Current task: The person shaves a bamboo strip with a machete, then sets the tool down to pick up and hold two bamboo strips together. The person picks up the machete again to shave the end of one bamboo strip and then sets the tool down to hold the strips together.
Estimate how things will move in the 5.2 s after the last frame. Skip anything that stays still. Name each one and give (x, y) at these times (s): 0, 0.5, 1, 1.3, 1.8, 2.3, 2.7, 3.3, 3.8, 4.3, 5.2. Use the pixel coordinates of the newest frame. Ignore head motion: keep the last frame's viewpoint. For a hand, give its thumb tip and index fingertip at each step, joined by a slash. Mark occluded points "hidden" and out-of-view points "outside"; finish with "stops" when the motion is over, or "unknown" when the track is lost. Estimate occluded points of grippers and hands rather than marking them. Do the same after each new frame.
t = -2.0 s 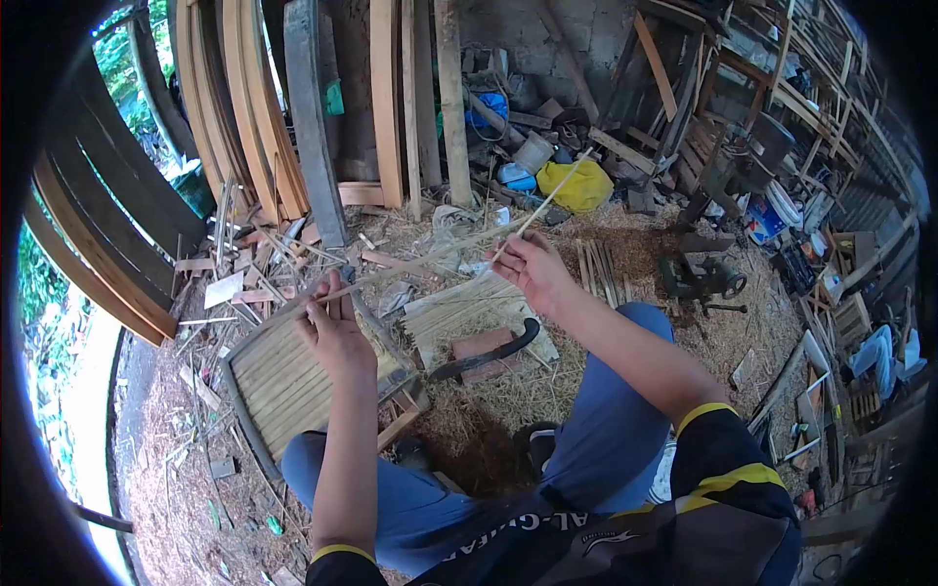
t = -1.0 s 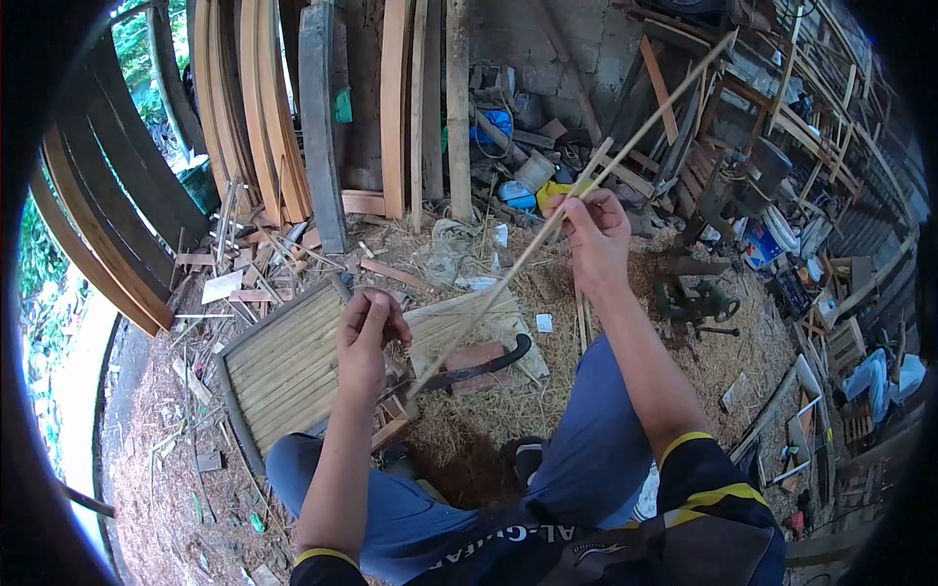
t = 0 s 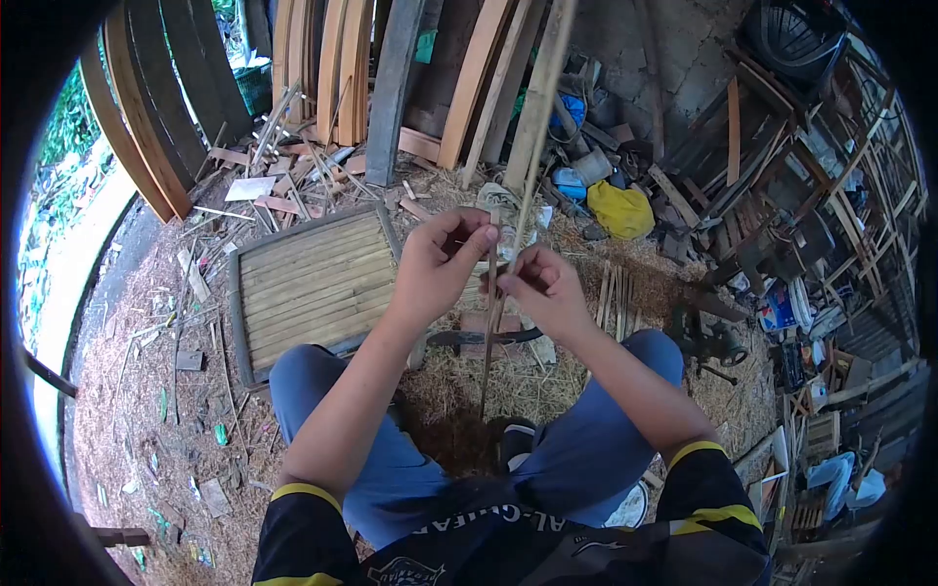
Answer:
machete with black handle: (484, 337) (484, 337) (484, 337) (484, 337) (490, 338) (487, 346) (526, 310) (559, 235) (522, 233) (516, 238) (513, 237)
thin bamboo strip: (539, 146) (511, 196) (359, 275) (341, 275) stops
thin bamboo strip: (490, 315) (481, 295) (362, 300) (351, 304) (454, 277) (491, 268) (492, 270) (497, 295) stops
left hand: (490, 233)/(489, 226) (477, 237)/(473, 232) (328, 220)/(330, 215) (307, 221)/(311, 220) (445, 236)/(442, 235) (483, 237)/(477, 230) (483, 232)/(478, 226) (500, 265)/(498, 253) (505, 276)/(500, 268) stops
right hand: (505, 281)/(512, 274) (527, 259)/(521, 259) (406, 296)/(406, 290) (390, 279)/(389, 273) (516, 341)/(516, 327) (523, 359)/(521, 347) (538, 336)/(556, 338) (567, 308)/(551, 329) (533, 319)/(525, 336) stops

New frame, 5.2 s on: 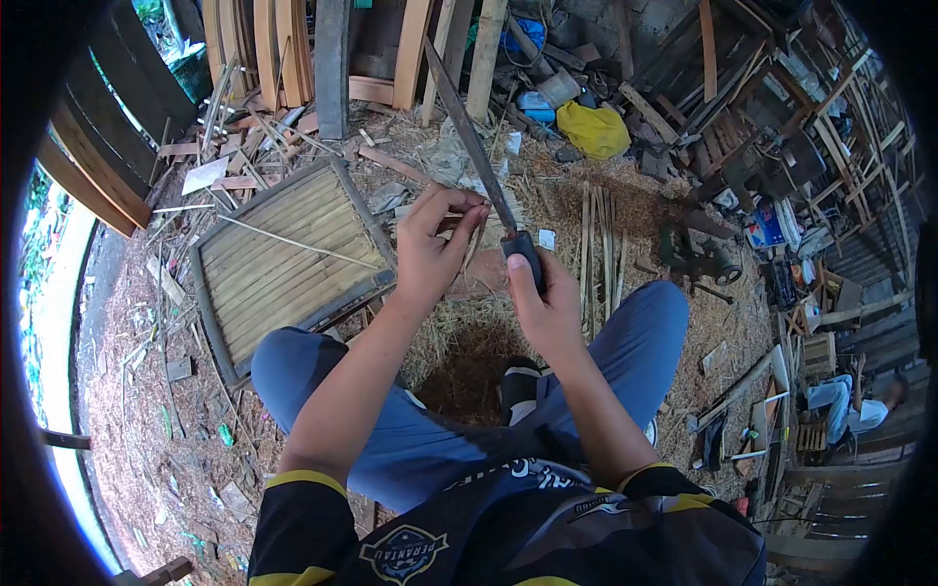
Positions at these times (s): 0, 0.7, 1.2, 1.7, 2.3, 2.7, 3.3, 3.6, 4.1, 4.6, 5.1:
machete with black handle: (481, 166) (484, 159) (521, 156) (501, 232) (472, 281) (469, 286) (477, 307) stops
thin bamboo strip: (298, 243) (298, 243) (298, 243) (298, 243) (298, 243) (298, 243) (298, 243) (298, 243) (298, 243) (298, 243) (262, 235)
thin bamboo strip: (475, 240) (478, 238) (467, 229) (396, 186) (397, 170) (430, 169) (465, 193) (533, 187) (504, 199) (398, 204) (304, 220)
left hand: (478, 211)/(475, 203) (474, 208)/(474, 200) (453, 195)/(450, 188) (311, 164)/(311, 163) (242, 186)/(243, 179) (251, 189)/(256, 179) (277, 217)/(281, 217) (302, 233)/(304, 239) (270, 223)/(273, 226) (207, 214)/(216, 214) (168, 255)/(179, 248)
right hand: (513, 259)/(512, 275) (515, 252)/(513, 273) (534, 236)/(520, 261) (509, 259)/(521, 271) (496, 312)/(507, 300) (509, 321)/(511, 300) (554, 199)/(536, 184) (575, 186)/(553, 180) (551, 150)/(534, 155) (380, 168)/(376, 188) (338, 256)/(345, 248)

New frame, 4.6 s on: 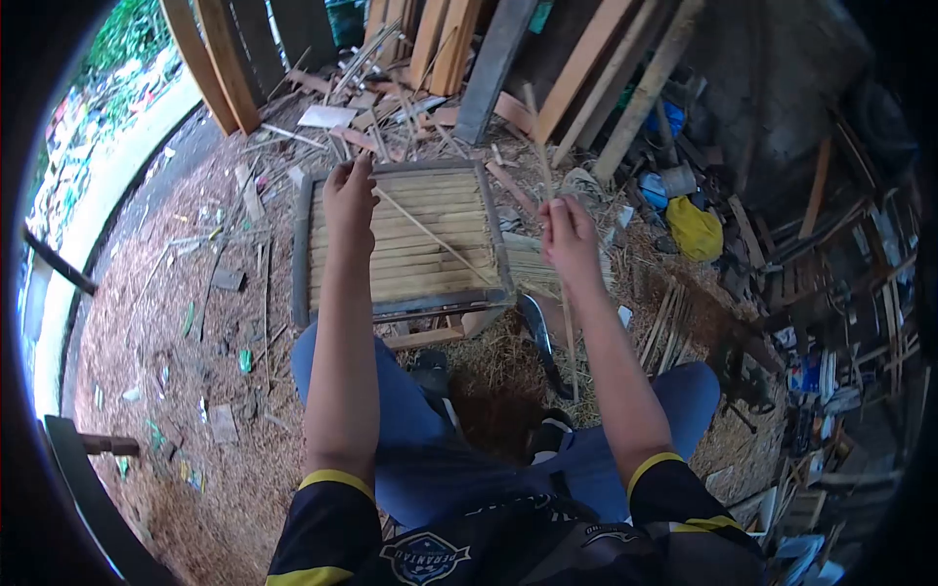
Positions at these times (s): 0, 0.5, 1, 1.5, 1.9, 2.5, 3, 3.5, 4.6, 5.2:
thin bamboo strip: (425, 230) (398, 204) (423, 190) (442, 218) (479, 211) (556, 211) (637, 249) (659, 289) (592, 250) (604, 241)
thin bamboo strip: (557, 242) (441, 209) (472, 194) (517, 253) (610, 245) (710, 267) (754, 277) (708, 257) (596, 247) (607, 244)
left hand: (364, 158)/(369, 162) (294, 174)/(304, 173) (358, 155)/(373, 160) (360, 138)/(374, 125) (416, 133)/(397, 117) (415, 168)/(394, 162) (501, 220)/(494, 201) (632, 309)/(630, 301) (584, 201)/(589, 200) (612, 217)/(605, 215)
right hand: (554, 203)/(542, 218) (462, 257)/(470, 253) (480, 252)/(483, 253) (532, 313)/(536, 311) (603, 296)/(603, 297) (689, 266)/(674, 257) (743, 257)/(732, 262) (694, 254)/(683, 261) (590, 286)/(587, 274) (590, 287)/(588, 274)

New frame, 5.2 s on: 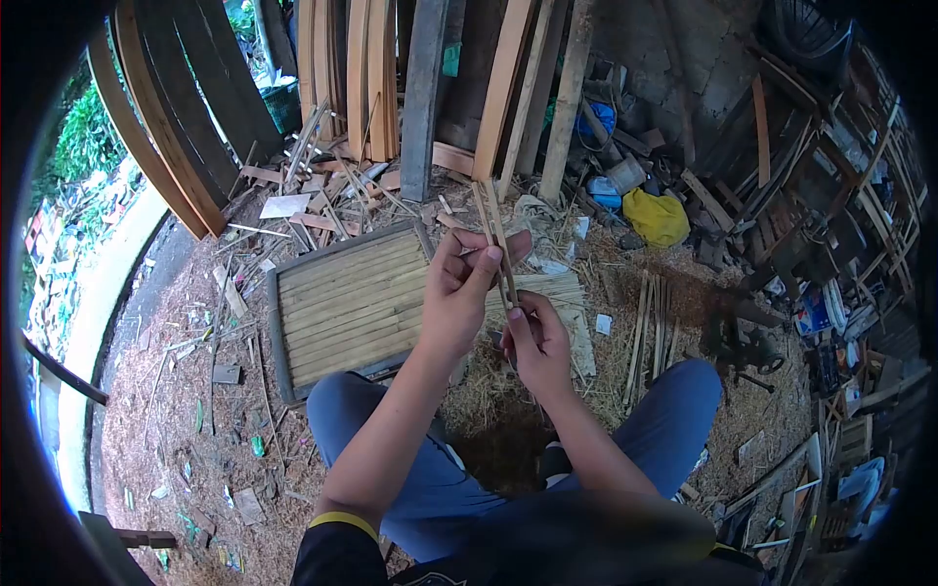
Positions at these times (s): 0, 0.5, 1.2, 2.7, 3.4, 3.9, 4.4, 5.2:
thin bamboo strip: (497, 271) (508, 275) (507, 291) (461, 273) (455, 267) (478, 270) (466, 269) (450, 268)
thin bamboo strip: (509, 271) (515, 275) (513, 291) (469, 283) (466, 270) (493, 271) (478, 270) (463, 270)
left hand: (494, 247)/(489, 247) (509, 254)/(517, 225) (502, 258)/(480, 199) (397, 221)/(365, 188) (312, 234)/(281, 218) (312, 238)/(283, 224) (323, 237)/(293, 223) (336, 241)/(303, 224)
right hand: (512, 313)/(509, 302) (519, 318)/(510, 304) (520, 332)/(513, 318) (574, 302)/(570, 280) (630, 273)/(617, 259) (631, 302)/(637, 276) (591, 308)/(596, 285) (586, 310)/(590, 295)

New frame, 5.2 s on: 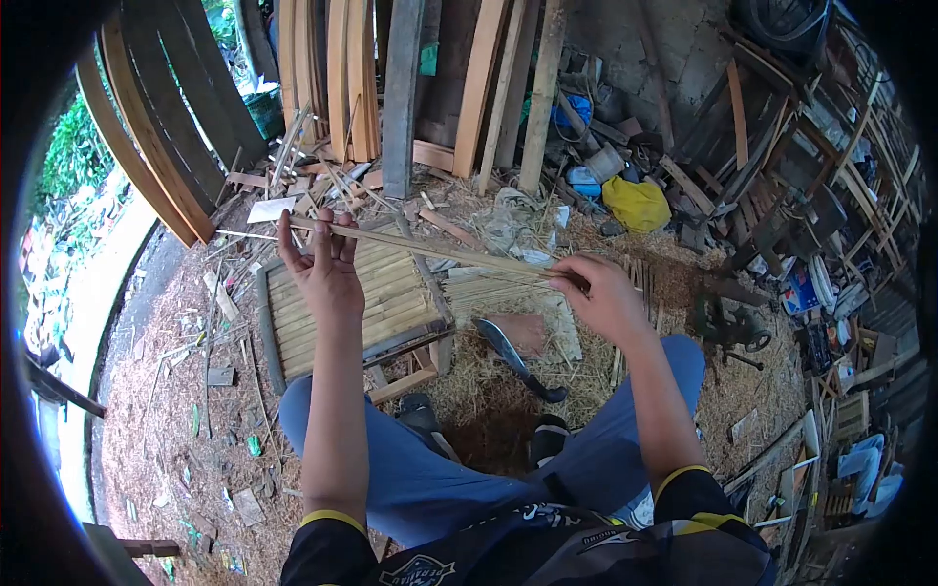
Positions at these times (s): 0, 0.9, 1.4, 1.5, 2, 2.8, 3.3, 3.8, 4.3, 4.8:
machete with black handle: (516, 363) (516, 363) (516, 363) (516, 363) (516, 363) (516, 363) (516, 363) (516, 363) (516, 363) (519, 341)
thin bamboo strip: (425, 248) (425, 255) (450, 260) (456, 259) (474, 273) (526, 328) (537, 330) (551, 315) (517, 330) (510, 332)
thin bamboo strip: (437, 249) (425, 255) (443, 255) (448, 254) (467, 271) (537, 325) (555, 324) (567, 304) (526, 321) (519, 323)
left hand: (320, 228)/(289, 215) (338, 229)/(308, 216) (354, 231)/(323, 219) (356, 230)/(328, 219) (404, 233)/(388, 211) (525, 336)/(516, 331) (526, 340)/(517, 341) (540, 323)/(529, 330) (506, 339)/(499, 349) (502, 340)/(498, 346)
right hand: (557, 282)/(560, 269) (552, 296)/(550, 298) (562, 291)/(561, 293) (563, 291)/(562, 289) (569, 294)/(571, 293) (551, 328)/(558, 326) (580, 292)/(575, 280) (644, 243)/(638, 230) (568, 336)/(568, 334) (533, 387)/(539, 371)

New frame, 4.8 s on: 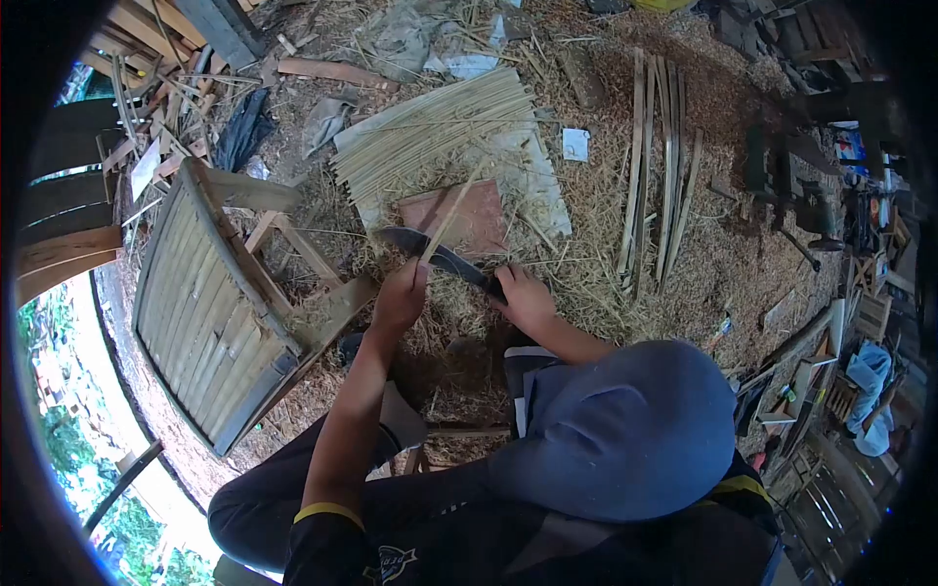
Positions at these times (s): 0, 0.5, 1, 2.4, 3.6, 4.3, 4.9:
machete with black handle: (451, 262) (473, 260) (536, 223) (481, 207) (493, 219) (481, 210) (480, 208)
thin bamboo strip: (437, 239) (442, 235) (455, 233) (470, 244) stops
thin bamboo strip: (450, 217) (454, 216) (469, 214) (488, 225) stops
left hand: (424, 264)/(424, 266) (425, 265)/(423, 266) (437, 262)/(436, 270) (453, 265)/(451, 281) stops
right hand: (496, 301)/(502, 276) (512, 307)/(521, 287) (543, 277)/(555, 278) (519, 248)/(532, 263) (532, 259)/(539, 269) (524, 250)/(535, 263) (519, 248)/(533, 261)

